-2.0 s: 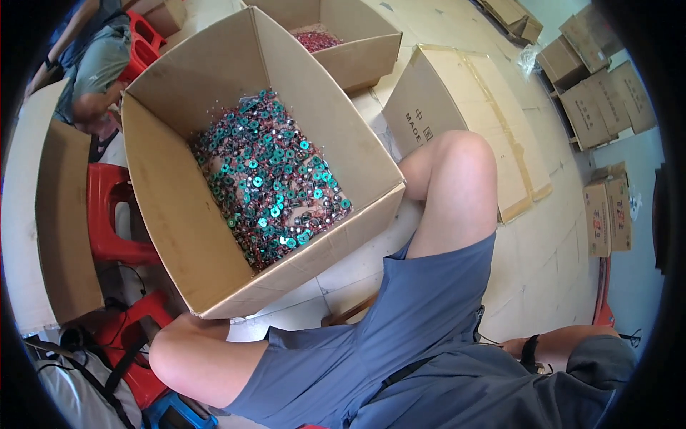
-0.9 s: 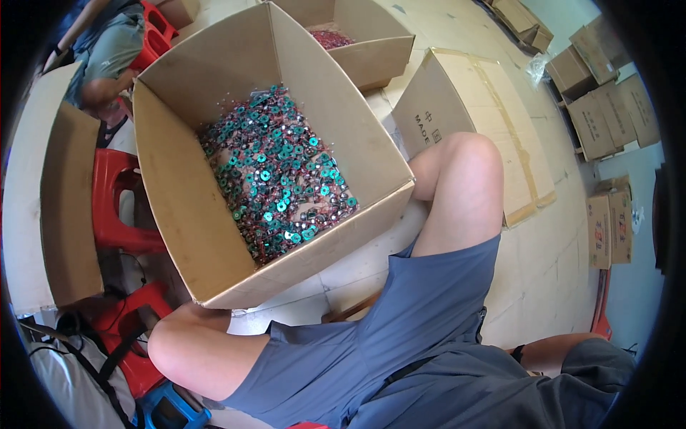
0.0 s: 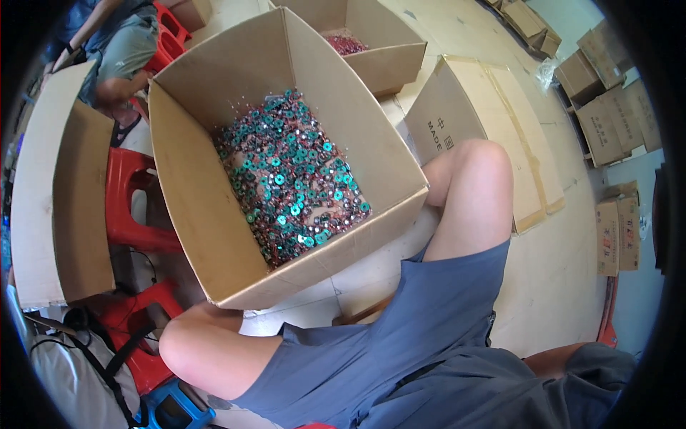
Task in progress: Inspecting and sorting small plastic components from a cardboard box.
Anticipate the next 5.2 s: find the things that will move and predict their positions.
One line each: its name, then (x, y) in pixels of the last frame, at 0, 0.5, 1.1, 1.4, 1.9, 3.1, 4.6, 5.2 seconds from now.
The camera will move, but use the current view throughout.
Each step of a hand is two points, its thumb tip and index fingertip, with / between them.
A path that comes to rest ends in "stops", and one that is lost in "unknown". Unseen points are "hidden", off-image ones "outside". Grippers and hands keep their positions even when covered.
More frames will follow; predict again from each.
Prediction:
left hand: outside outside outside/(266, 421) outside/(235, 414) (162, 134)/(166, 130) unknown
right hand: (479, 369)/(472, 365) (484, 361)/(476, 355) (491, 355)/(480, 348) (495, 348)/(482, 339) (522, 354)/(467, 305) outside outside (311, 194)/(320, 198)

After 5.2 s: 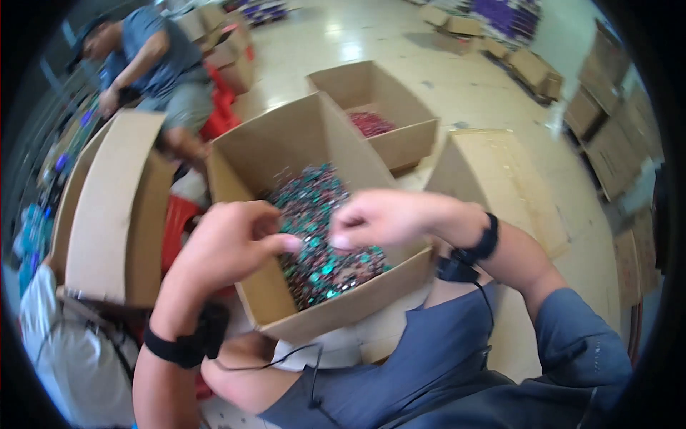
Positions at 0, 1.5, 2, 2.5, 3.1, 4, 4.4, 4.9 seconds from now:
small green ring-shaped component: hidden hidden hidden hidden (307, 216) (294, 206) (299, 203) (302, 205)
left hand: (297, 241)/(275, 226) (281, 231)/(276, 232) (279, 230)/(273, 229) (332, 233)/(330, 224) (320, 229)/(312, 215) (285, 206)/(289, 197) (294, 213)/(294, 201) (297, 207)/(300, 201)
right hand: (338, 245)/(343, 249) (328, 257)/(315, 253) (314, 263)/(318, 262) (294, 184)/(290, 189) (315, 217)/(308, 206) (300, 195)/(303, 204) (304, 197)/(310, 203) (307, 196)/(312, 193)

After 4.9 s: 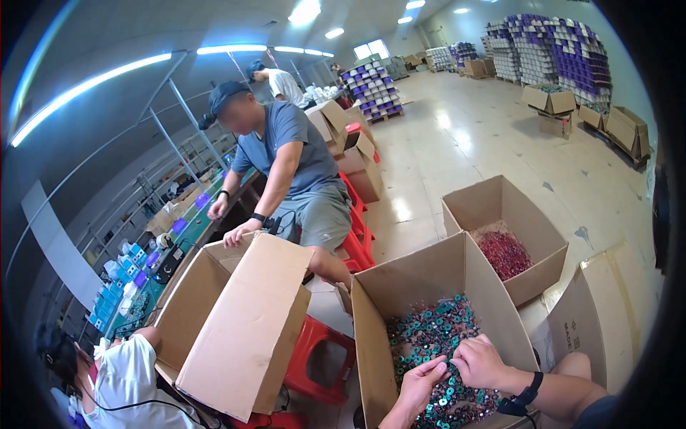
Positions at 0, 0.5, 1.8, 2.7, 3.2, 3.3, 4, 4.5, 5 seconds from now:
right hand: (455, 360)/(461, 357) (456, 355)/(465, 356) (457, 350)/(465, 362) (461, 352)/(470, 359) (449, 358)/(453, 364) (448, 364)/(454, 368) (453, 359)/(455, 366) (456, 363)/(457, 372) (455, 358)/(455, 364)

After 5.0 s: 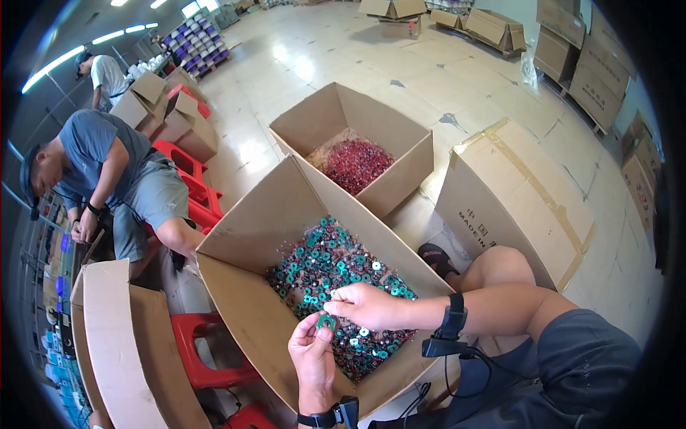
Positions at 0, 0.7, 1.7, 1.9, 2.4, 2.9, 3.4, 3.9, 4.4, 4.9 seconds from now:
small green ring-shaped component: (327, 323) (324, 323) (326, 320) (321, 322) (327, 319) (323, 319) (316, 319) (309, 326) (338, 326) (398, 258)
left hand: (326, 329)/(317, 315) (323, 332)/(314, 319) (325, 327)/(314, 316) (331, 327)/(316, 314) (336, 321)/(327, 308) (335, 319)/(326, 308) (326, 318)/(317, 309) (311, 326)/(305, 319) (335, 318)/(337, 309) (309, 323)/(323, 315)
right hand: (326, 309)/(333, 314) (328, 317)/(339, 314) (324, 305)/(333, 308) (327, 311)/(337, 313) (336, 309)/(343, 308) (335, 311)/(345, 304) (337, 314)/(347, 315) (362, 175)/(360, 188) (345, 328)/(334, 313) (398, 157)/(409, 157)

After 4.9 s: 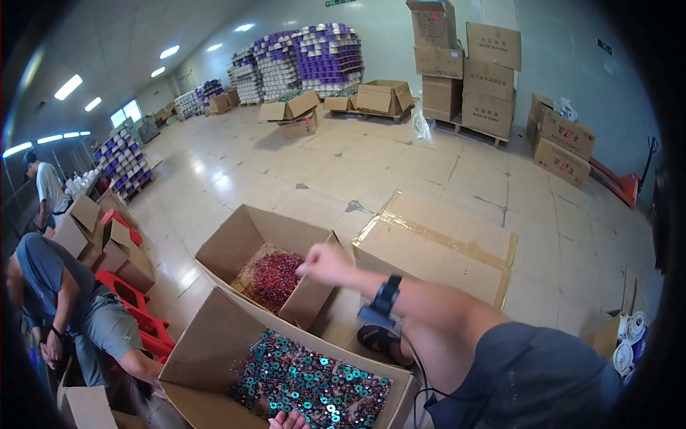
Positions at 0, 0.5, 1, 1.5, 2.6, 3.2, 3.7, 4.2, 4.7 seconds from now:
small green ring-shaped component: (319, 355) (344, 293) (363, 243) stops
small green ring-shaped component: hidden hidden hidden hidden (272, 423) (282, 413) (269, 416) stops
left hand: (269, 421)/(282, 413) (270, 419)/(283, 413) (348, 413)/(347, 412) (355, 422)/(352, 420) (270, 416)/(284, 414) (285, 417)/(281, 405) (267, 424)/(263, 413) (262, 426)/(256, 415) (275, 420)/(261, 414)
right hand: (301, 271)/(311, 268) (369, 237)/(377, 233) (264, 390)/(272, 382) (324, 382)/(319, 371) (259, 414)/(261, 417) (285, 414)/(282, 410) (274, 413)/(274, 409) (268, 415)/(265, 408) (269, 409)/(264, 397)

